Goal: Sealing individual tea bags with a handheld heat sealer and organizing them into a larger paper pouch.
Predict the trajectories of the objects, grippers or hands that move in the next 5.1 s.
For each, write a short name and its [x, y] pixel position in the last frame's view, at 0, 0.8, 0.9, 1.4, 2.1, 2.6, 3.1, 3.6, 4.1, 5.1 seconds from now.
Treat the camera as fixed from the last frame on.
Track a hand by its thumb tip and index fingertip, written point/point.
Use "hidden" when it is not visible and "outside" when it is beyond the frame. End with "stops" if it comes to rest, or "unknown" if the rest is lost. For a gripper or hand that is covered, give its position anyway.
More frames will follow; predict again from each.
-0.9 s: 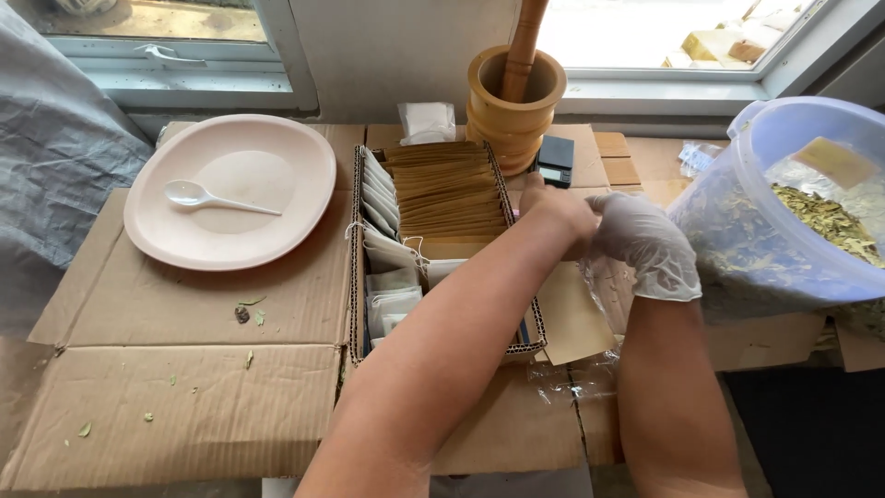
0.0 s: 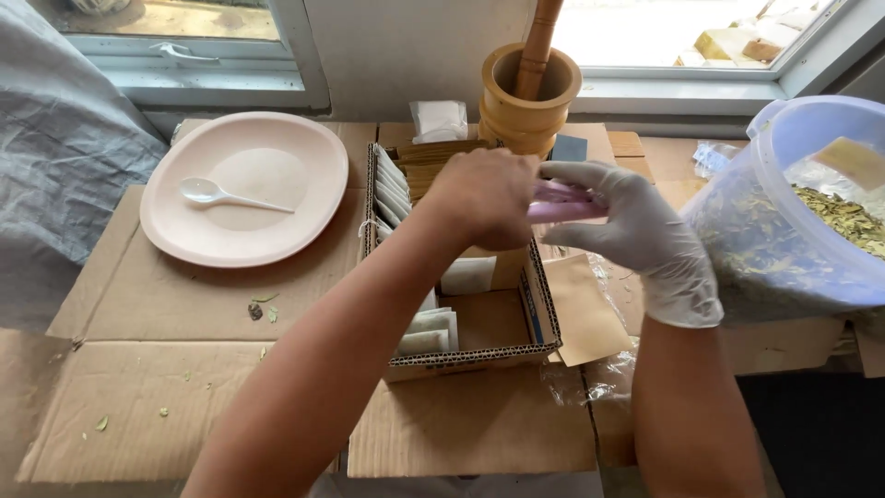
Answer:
pink handheld heat sealer: [570, 203] [509, 218] [513, 217] [500, 219] [505, 212] [507, 215] [500, 217] [502, 222] [497, 228] [497, 230]
white tea bag with string: [467, 275] [467, 275] [466, 276] [464, 266] [457, 253] [456, 255] [460, 261] stops
left hand: [525, 221]/[523, 205] [453, 269]/[427, 249] [459, 274]/[440, 251] [449, 251]/[438, 240] [434, 229]/[437, 211] [433, 243]/[418, 195] [434, 251]/[422, 200] [441, 248]/[428, 204] [442, 247]/[425, 204] [456, 259]/[441, 219]
right hand: [525, 246]/[529, 175] [496, 246]/[500, 196] [500, 246]/[503, 197] [476, 243]/[481, 195] [485, 231]/[484, 194] [487, 234]/[490, 198] [484, 237]/[487, 197] [482, 242]/[485, 201] [478, 242]/[480, 214] [476, 233]/[478, 218]

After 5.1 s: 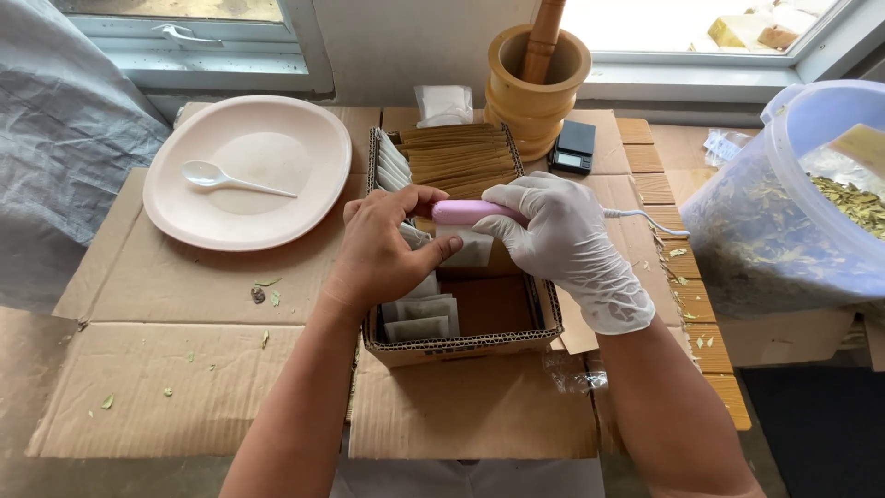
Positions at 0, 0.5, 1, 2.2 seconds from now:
left hand: [458, 243]/[444, 202] [458, 220]/[449, 204] [455, 217]/[447, 210] [450, 214]/[445, 205]

